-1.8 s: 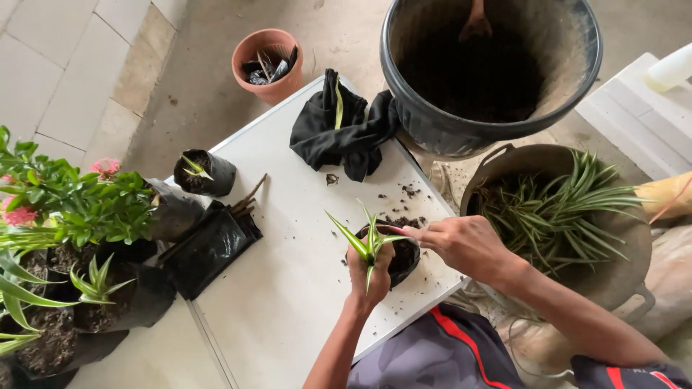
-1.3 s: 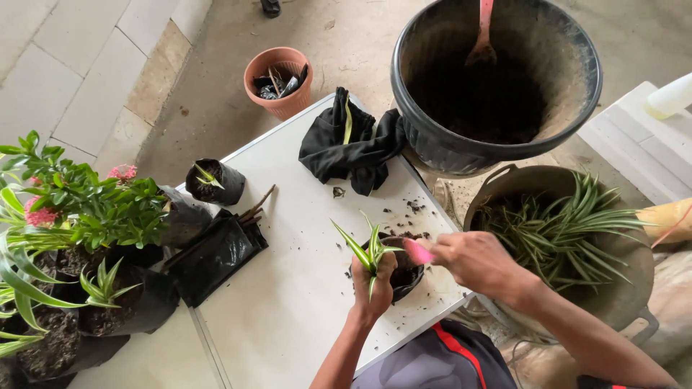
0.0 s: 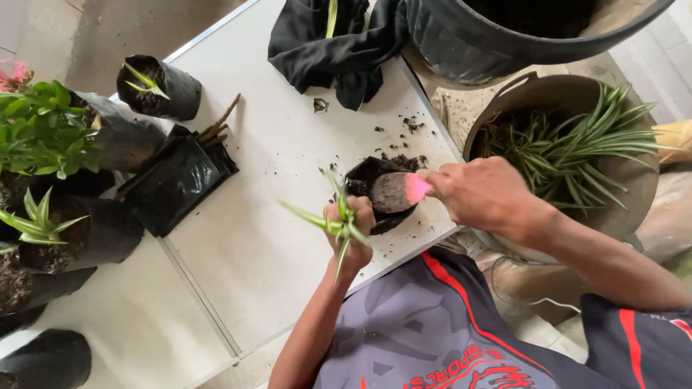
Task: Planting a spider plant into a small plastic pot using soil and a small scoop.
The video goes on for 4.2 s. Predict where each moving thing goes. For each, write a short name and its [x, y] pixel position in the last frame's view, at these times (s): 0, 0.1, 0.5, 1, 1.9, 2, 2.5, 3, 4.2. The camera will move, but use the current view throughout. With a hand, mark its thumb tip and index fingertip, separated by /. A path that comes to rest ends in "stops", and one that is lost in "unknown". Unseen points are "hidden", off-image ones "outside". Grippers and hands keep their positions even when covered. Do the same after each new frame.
pink plastic scoop: [411, 188] [410, 187] [396, 169] [365, 180] [413, 190] [422, 191] [411, 198] [395, 212] [424, 188]
striped spider plant cutting: [344, 226] [342, 250] [353, 266] [351, 261] [364, 193] [369, 193] [351, 167] [351, 170] [351, 180]
left hand: [363, 211]/[369, 236] [355, 222]/[369, 246] [374, 238]/[377, 260] [373, 232]/[377, 255] [383, 188]/[373, 198] [385, 191]/[379, 187] [375, 160]/[368, 185] [374, 158]/[373, 185] [370, 169]/[370, 201]
right hand: [427, 189]/[430, 181] [423, 186]/[428, 176] [414, 159]/[417, 157] [388, 161]/[396, 174] [427, 196]/[436, 188] [435, 189]/[441, 182] [422, 202]/[430, 190] [401, 210]/[412, 201] [436, 189]/[442, 188]

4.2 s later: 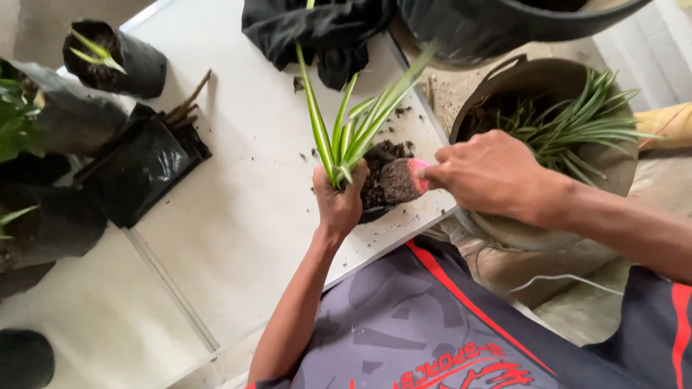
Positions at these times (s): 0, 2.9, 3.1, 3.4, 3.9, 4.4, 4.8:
pink plastic scoop: [416, 176] outside outside outside outside outside outside
striped spider plant cutting: [339, 168] hidden [324, 192] [332, 182] [342, 168] stops
right hand: [428, 177]/[434, 177] outside outside outside outside outside outside

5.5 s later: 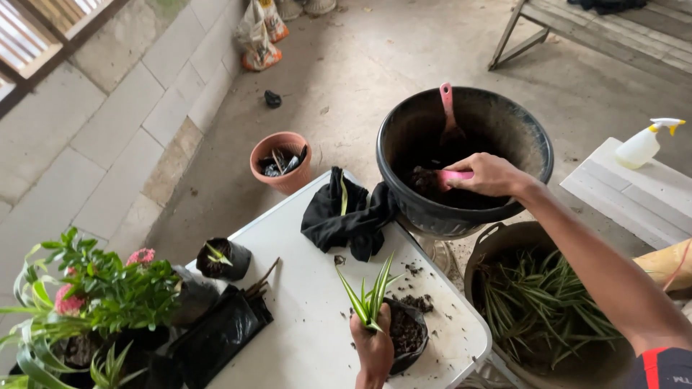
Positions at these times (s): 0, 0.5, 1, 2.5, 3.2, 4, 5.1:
pink plastic scoop: [444, 179] [442, 182] [443, 181] [445, 266] [420, 304] [416, 312] [427, 331]
right hand: [449, 184]/[444, 174] [448, 185]/[443, 174] [450, 186]/[445, 173] [460, 280]/[443, 251] [434, 314]/[427, 300] [433, 320]/[427, 315] [454, 335]/[433, 331]

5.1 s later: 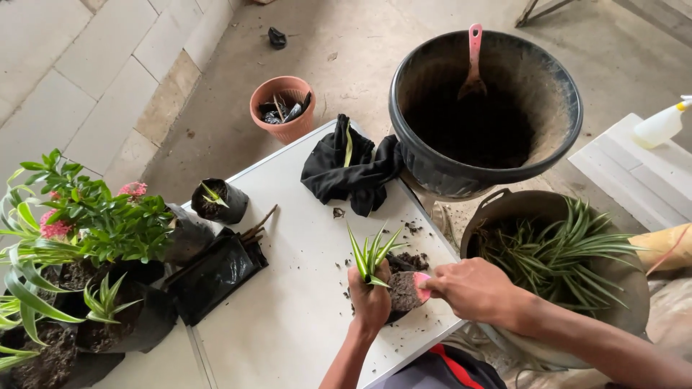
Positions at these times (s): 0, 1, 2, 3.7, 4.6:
pink plastic scoop: [419, 286] [409, 265] [396, 266] [449, 108] [441, 116]
striped spider plant cutting: [368, 271] [366, 276] [355, 286] [354, 268] [351, 280]
left hand: [382, 260]/[376, 288] [378, 266]/[377, 289] [366, 283]/[375, 300] [364, 274]/[374, 258] [369, 270]/[363, 288]
right hand: [446, 293]/[425, 287] [432, 266]/[407, 272] [412, 257]/[405, 260] [463, 114]/[460, 121] [452, 118]/[459, 120]

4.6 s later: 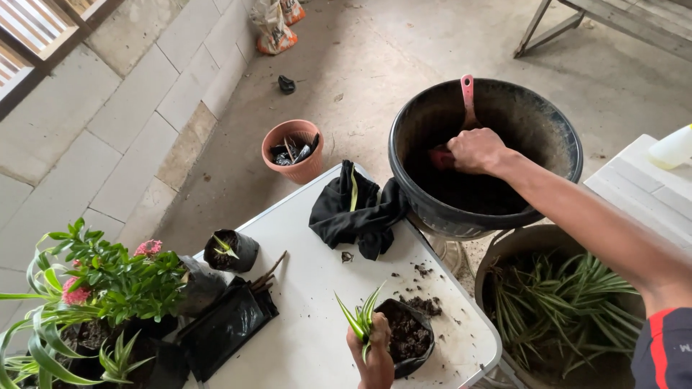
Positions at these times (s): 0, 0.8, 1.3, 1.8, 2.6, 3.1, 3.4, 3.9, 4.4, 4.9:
pink plastic scoop: [442, 158] [442, 174] [453, 178] [489, 152] [425, 305] [422, 322] [429, 330] [427, 328] [440, 301] [452, 160]
striped spider plant cutting: [362, 328] [370, 324] [372, 323] [368, 327] [354, 325] [355, 323] [360, 321] [368, 321] [368, 320] [367, 310]
left hand: [379, 318]/[374, 337] [386, 320]/[384, 328] [385, 314]/[395, 334] [380, 320]/[388, 339] [365, 307]/[373, 337] [367, 311]/[378, 335] [372, 311]/[383, 336] [383, 314]/[394, 334] [381, 309]/[383, 336] [384, 308]/[381, 311]
right hand: [454, 160]/[461, 161] [441, 175]/[448, 171] [460, 170]/[452, 170] [503, 150]/[494, 143] [443, 313]/[429, 297] [441, 327]/[439, 321] [448, 329]/[450, 327] [445, 328]/[440, 321] [457, 304]/[445, 286] [469, 162]/[465, 156]

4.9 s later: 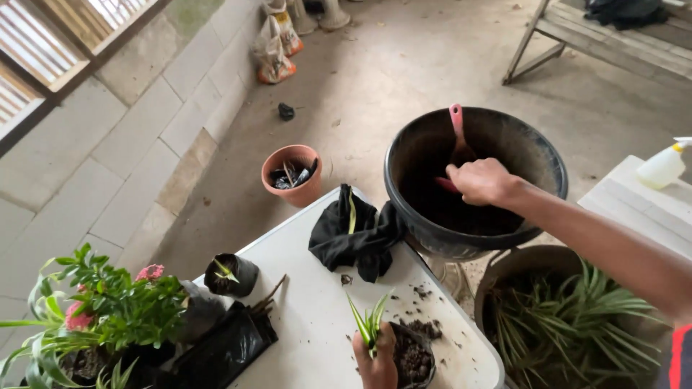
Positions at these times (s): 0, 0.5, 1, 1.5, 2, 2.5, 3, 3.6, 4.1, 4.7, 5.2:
pink plastic scoop: [448, 185] [437, 187] [440, 197] [432, 198] [437, 176] [435, 188] [436, 195] [465, 183] [448, 301] [424, 366] [419, 358]
striped spider plant cutting: [370, 335] [374, 340] [369, 344] [364, 350] [363, 356] [361, 353] [361, 354] [361, 345] [362, 322] [382, 309] [381, 310]
left hand: [387, 333]/[384, 337] [388, 330]/[396, 347] [384, 334]/[389, 349] [383, 347]/[372, 347] [380, 342]/[383, 362] [378, 340]/[375, 367] [375, 342]/[378, 366] [376, 332]/[378, 357] [376, 313]/[376, 339] [392, 304]/[398, 321] [392, 309]/[398, 323]
right hand: [463, 186]/[460, 181] [440, 191]/[446, 194] [439, 194]/[449, 188] [440, 194]/[444, 190] [446, 170]/[442, 174] [428, 190]/[444, 188] [440, 190]/[442, 198] [479, 179]/[465, 178] [464, 296]/[442, 289] [426, 362]/[452, 371] [419, 340]/[438, 348]

